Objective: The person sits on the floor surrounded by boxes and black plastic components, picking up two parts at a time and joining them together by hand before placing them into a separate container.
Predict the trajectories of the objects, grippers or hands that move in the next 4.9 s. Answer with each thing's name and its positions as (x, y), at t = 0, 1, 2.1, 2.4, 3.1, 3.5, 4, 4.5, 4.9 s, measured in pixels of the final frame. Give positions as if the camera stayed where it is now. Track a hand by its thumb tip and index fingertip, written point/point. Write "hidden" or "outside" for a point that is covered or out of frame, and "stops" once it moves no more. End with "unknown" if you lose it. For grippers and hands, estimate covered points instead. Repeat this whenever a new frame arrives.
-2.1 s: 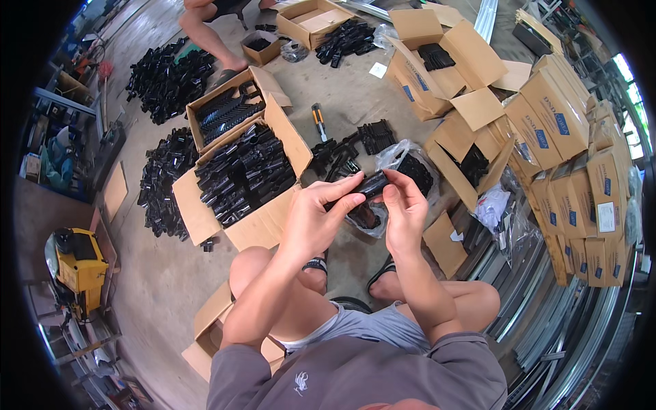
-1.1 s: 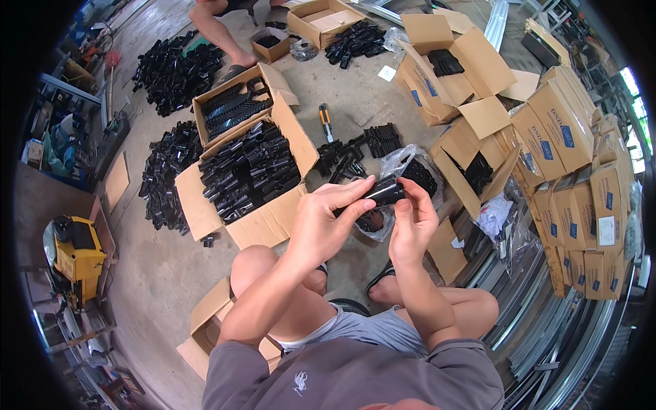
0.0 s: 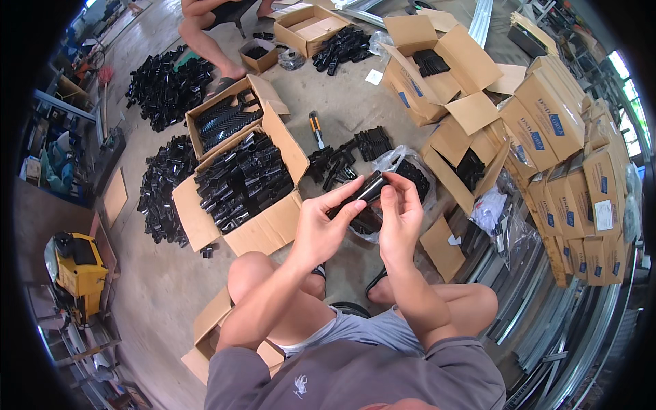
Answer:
black T-shaped pipe joint: (364, 194) (375, 205) (374, 205) (373, 205) (369, 206) (348, 191) (343, 179) (333, 178) (323, 183)
left hand: (361, 205)/(360, 181) (366, 217)/(368, 188) (366, 218)/(367, 189) (364, 218)/(366, 189) (369, 223)/(369, 192) (348, 198)/(346, 173) (339, 180)/(340, 160) (329, 177)/(328, 156) (320, 185)/(321, 162)
right hand: (387, 186)/(387, 174) (380, 211)/(396, 181) (393, 215)/(398, 182) (386, 216)/(396, 183) (375, 205)/(387, 184) (381, 180)/(376, 181) (367, 225)/(367, 221) (367, 223)/(367, 222) (383, 198)/(382, 195)

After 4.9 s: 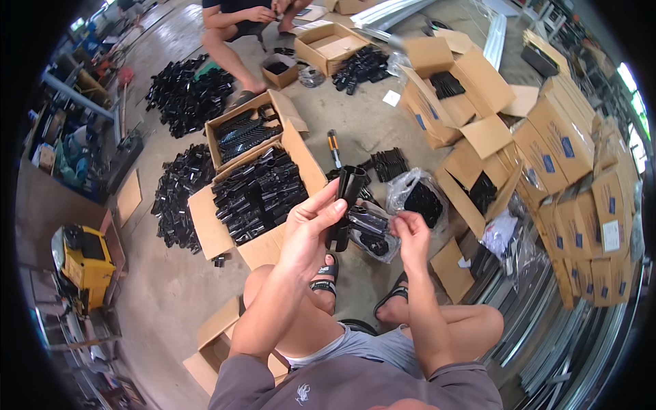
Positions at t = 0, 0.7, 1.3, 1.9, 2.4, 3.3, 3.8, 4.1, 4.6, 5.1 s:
black T-shaped pipe joint: (347, 201) (369, 208) (366, 205) (370, 211) (375, 211) (381, 216) (376, 212) (375, 212) (368, 207) (378, 218)
left hand: (345, 203)/(347, 180) (363, 221)/(357, 190) (360, 218)/(355, 188) (365, 225)/(363, 196) (371, 225)/(369, 198) (377, 228)/(376, 202) (375, 226)/(372, 199) (374, 227)/(371, 200) (369, 222)/(363, 194) (375, 233)/(374, 207)
right hand: (401, 219)/(401, 216) (381, 217)/(384, 209) (378, 216)/(379, 207) (378, 222)/(378, 219) (379, 228)/(379, 220) (390, 230)/(390, 222) (382, 227)/(384, 220) (382, 226)/(381, 219) (380, 220)/(379, 211) (425, 216)/(420, 209)

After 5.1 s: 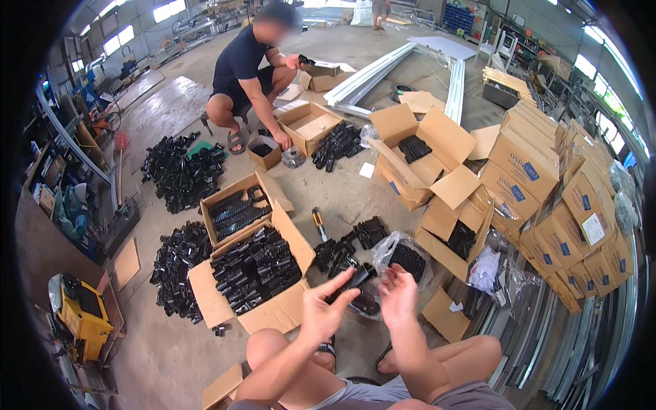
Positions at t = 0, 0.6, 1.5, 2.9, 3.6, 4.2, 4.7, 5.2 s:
black T-shaped pipe joint: (357, 279) (377, 289) (414, 273) (388, 238) (392, 242) (393, 246) (396, 248) (402, 243)
left hand: (356, 292)/(352, 270) (374, 302)/(373, 281) (412, 280)/(409, 259) (385, 250)/(383, 235) (389, 254)/(383, 239) (390, 258)/(387, 241) (393, 258)/(390, 243) (398, 258)/(395, 244)
right hand: (401, 271)/(395, 266) (378, 291)/(384, 289) (426, 262)/(422, 261) (390, 236)/(392, 244) (399, 241)/(401, 251) (400, 243)/(403, 255) stops

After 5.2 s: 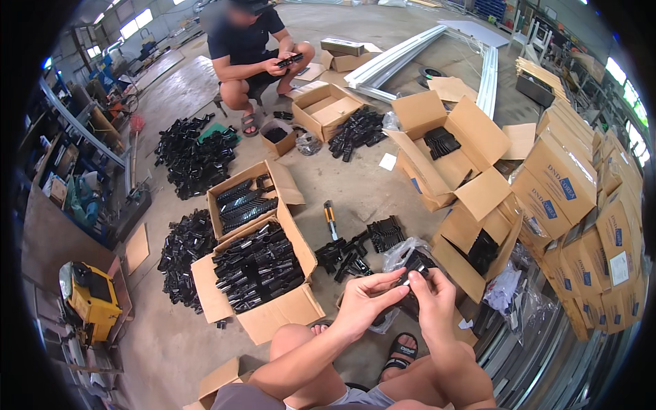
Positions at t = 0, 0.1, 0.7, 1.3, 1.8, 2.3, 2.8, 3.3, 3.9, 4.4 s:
black T-shaped pipe joint: (411, 272) (411, 272) (378, 270) (404, 280) (404, 282) (404, 288) (405, 284) (405, 285) (410, 284) (402, 290)
left hand: (404, 290)/(403, 270) (405, 290)/(404, 269) (372, 259)/(381, 248) (395, 292)/(394, 269) (393, 296)/(391, 271) (397, 302)/(397, 275) (401, 301)/(400, 275) (401, 300)/(401, 275) (405, 302)/(406, 278) (395, 282)/(400, 269)
right hand: (413, 272)/(414, 282) (414, 272)/(415, 283) (444, 269)/(433, 255) (408, 279)/(406, 269) (420, 286)/(413, 271) (422, 294)/(417, 275) (422, 289)/(416, 276) (417, 289)/(414, 278) (416, 287)/(415, 278) (431, 278)/(422, 266)

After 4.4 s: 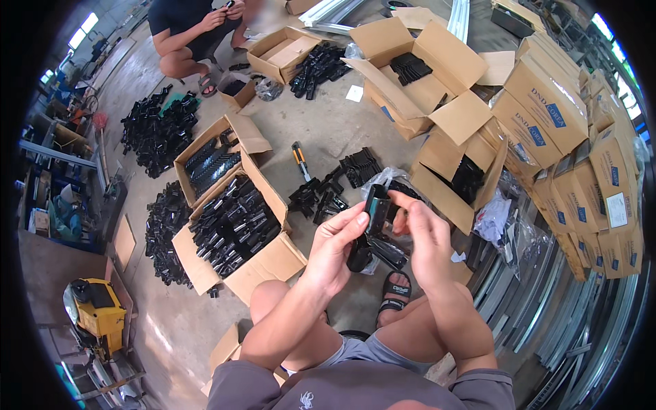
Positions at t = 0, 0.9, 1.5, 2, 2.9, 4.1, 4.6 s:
black T-shaped pipe joint: (374, 228) (373, 240) (384, 261) (386, 269) (387, 259) (368, 245) (365, 243)
left hand: (364, 219)/(370, 204) (362, 230)/(369, 217) (378, 267)/(378, 238) (377, 288)/(380, 251) (377, 273)/(380, 240) (361, 228)/(373, 221) (357, 225)/(367, 219)
right hand: (405, 210)/(394, 197) (390, 229)/(393, 225) (399, 273)/(406, 263) (408, 290)/(411, 272) (397, 269)/(408, 258) (397, 235)/(395, 228) (393, 240)/(386, 227)

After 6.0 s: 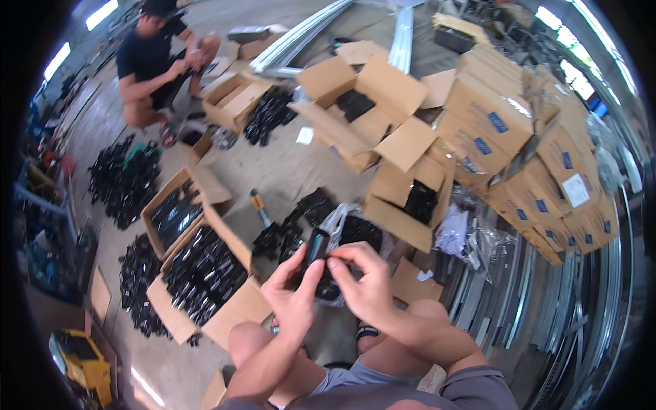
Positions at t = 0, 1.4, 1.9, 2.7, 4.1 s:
left hand: (317, 264)/(304, 245) (326, 270)/(311, 250) (327, 269)/(312, 251) (323, 269)/(310, 251) (297, 250)/(284, 232)

